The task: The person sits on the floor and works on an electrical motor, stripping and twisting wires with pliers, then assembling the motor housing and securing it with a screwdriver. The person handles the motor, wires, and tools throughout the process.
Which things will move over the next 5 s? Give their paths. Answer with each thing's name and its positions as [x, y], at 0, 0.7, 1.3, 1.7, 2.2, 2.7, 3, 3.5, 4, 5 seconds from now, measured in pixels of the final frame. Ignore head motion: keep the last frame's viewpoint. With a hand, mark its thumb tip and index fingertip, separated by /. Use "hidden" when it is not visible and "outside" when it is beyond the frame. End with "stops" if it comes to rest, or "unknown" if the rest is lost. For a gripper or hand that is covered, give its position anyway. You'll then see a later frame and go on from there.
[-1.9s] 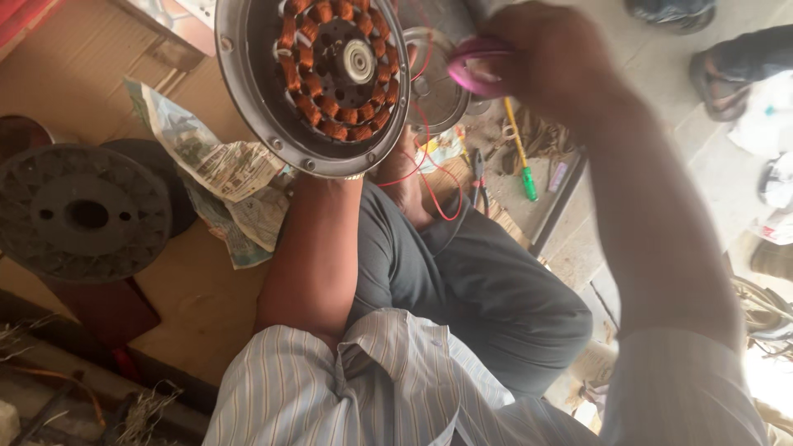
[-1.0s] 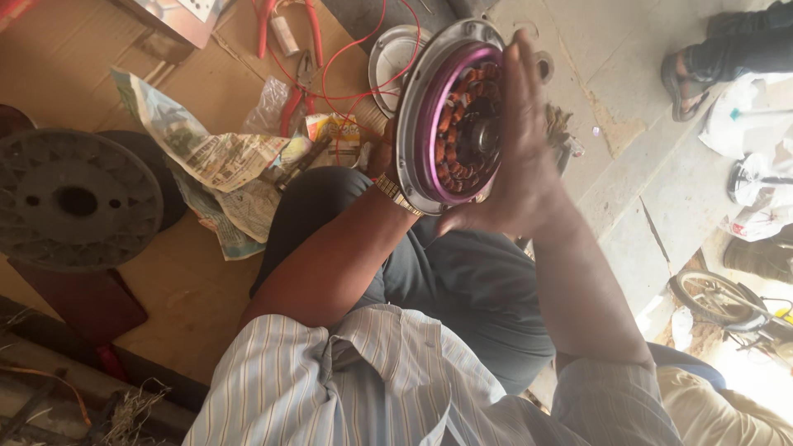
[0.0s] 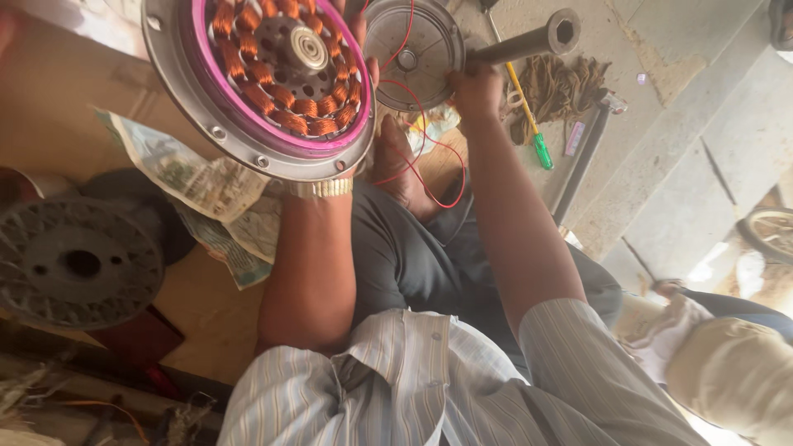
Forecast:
brown motor housing with copper stator and shaft: [266, 68] [295, 103] [452, 159] [454, 156] [498, 181] [506, 184] [518, 193] [533, 200] [533, 196] [534, 221]
pink ring: [285, 59] [295, 99] [461, 160] hidden hidden hidden hidden hidden hidden hidden
round brown motor cover with grey inside: [411, 53] [591, 71] [655, 208] [557, 204] [557, 210] [558, 215] [574, 224] [589, 234] [574, 228] [610, 263]
left hand: [256, 41]/outside [308, 55]/[337, 18] [418, 133]/[471, 122] [434, 129]/[475, 130] [465, 136]/[508, 114] [474, 144]/[507, 126] [482, 152]/[512, 127] [506, 163]/[520, 130] [500, 159]/[514, 138] [519, 198]/[519, 153]
right hand: [446, 69]/[457, 67] [561, 74]/[574, 59] [603, 219]/[617, 232] [505, 240]/[530, 251] [531, 285]/[576, 137] [512, 281]/[566, 146] [511, 288]/[575, 153] [540, 267]/[565, 147] [564, 257]/[563, 158] [587, 232]/[552, 159]

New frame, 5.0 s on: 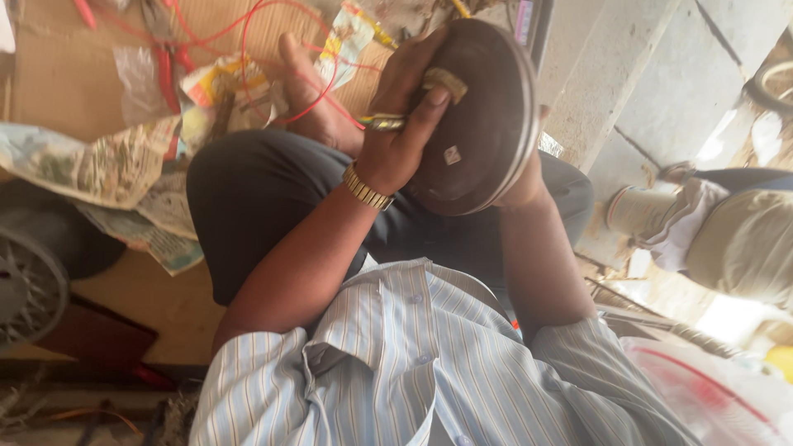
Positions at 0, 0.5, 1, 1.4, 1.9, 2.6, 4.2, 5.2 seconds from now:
brown motor housing with copper stator and shaft: [468, 118] [456, 121] [448, 124] [466, 99] [440, 79] [535, 64] [432, 69] [357, 35]
round brown motor cover with grey inside: [528, 134] [503, 136] hidden hidden hidden [495, 64] hidden hidden
thin red wire: [273, 50] [273, 50] [273, 50] [273, 50] [273, 50] [229, 15] [241, 26] hidden
white and yellow paper scrap: [347, 43] [347, 43] [347, 43] [347, 43] [347, 43] [284, 18] [311, 13] hidden
left hand: [440, 93]/[432, 40] [438, 97]/[428, 39] [466, 125]/[430, 51] [417, 53]/[403, 41] [422, 43]/[381, 50] [326, 106]/[314, 84] [406, 41]/[395, 13] outside
right hand: [526, 113]/[474, 38] [525, 105]/[472, 108] [488, 135]/[473, 108] [534, 108]/[495, 84] [479, 66]/[487, 56] [601, 53]/[561, 30] [501, 43]/[475, 37] unknown

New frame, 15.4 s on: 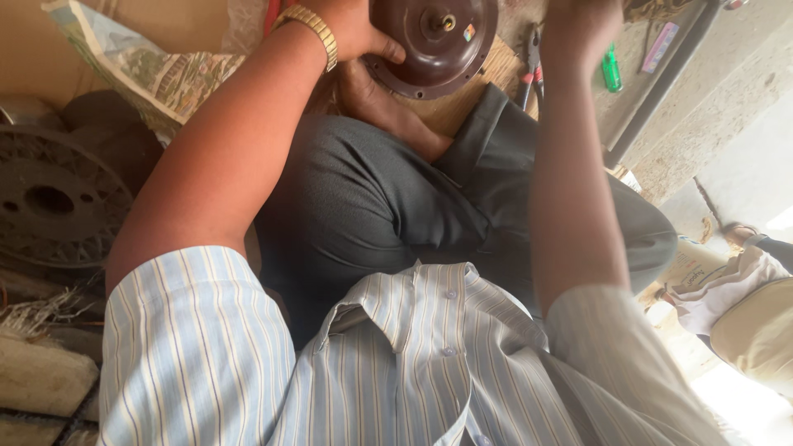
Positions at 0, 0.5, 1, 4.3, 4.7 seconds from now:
brown motor housing with copper stator and shaft: [431, 35] [427, 35] [430, 42] hidden [430, 61]
small yellow screwdriver: hidden [439, 100] hidden [436, 106] [484, 107]
left hand: [408, 57]/[374, 1] [396, 57]/outside [400, 54]/[369, 18] unknown
right hand: outside [447, 113]/[452, 96] [424, 107]/[424, 106] [448, 115]/[445, 100] [489, 83]/[511, 66]

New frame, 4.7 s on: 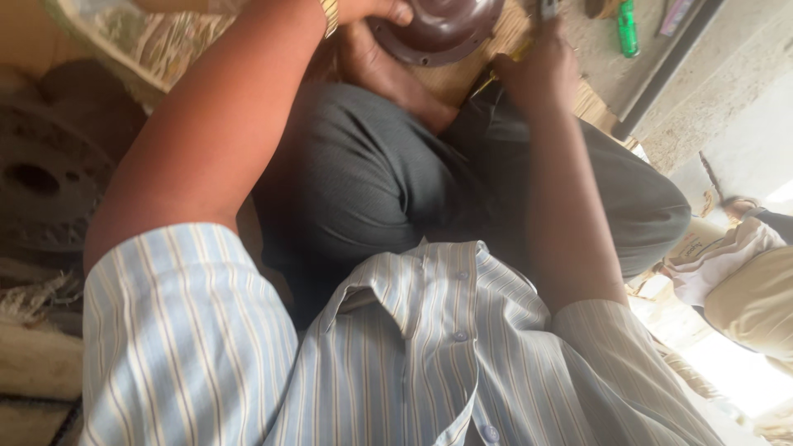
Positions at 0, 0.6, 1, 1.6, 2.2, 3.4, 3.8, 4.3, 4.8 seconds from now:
brown motor housing with copper stator and shaft: [437, 22] [435, 10] outside outside outside outside outside stops
small yellow screwdriver: [493, 74] [516, 38] [509, 40] [490, 43] [499, 37] [522, 41] stops
right hand: [500, 48]/[523, 29] [474, 57]/[477, 48] [441, 79]/[439, 68] [421, 62]/[424, 58] [446, 50]/[447, 42] [463, 37]/[458, 37] [463, 39]/[459, 38] [458, 41]/[470, 24] [455, 32]/[466, 33]

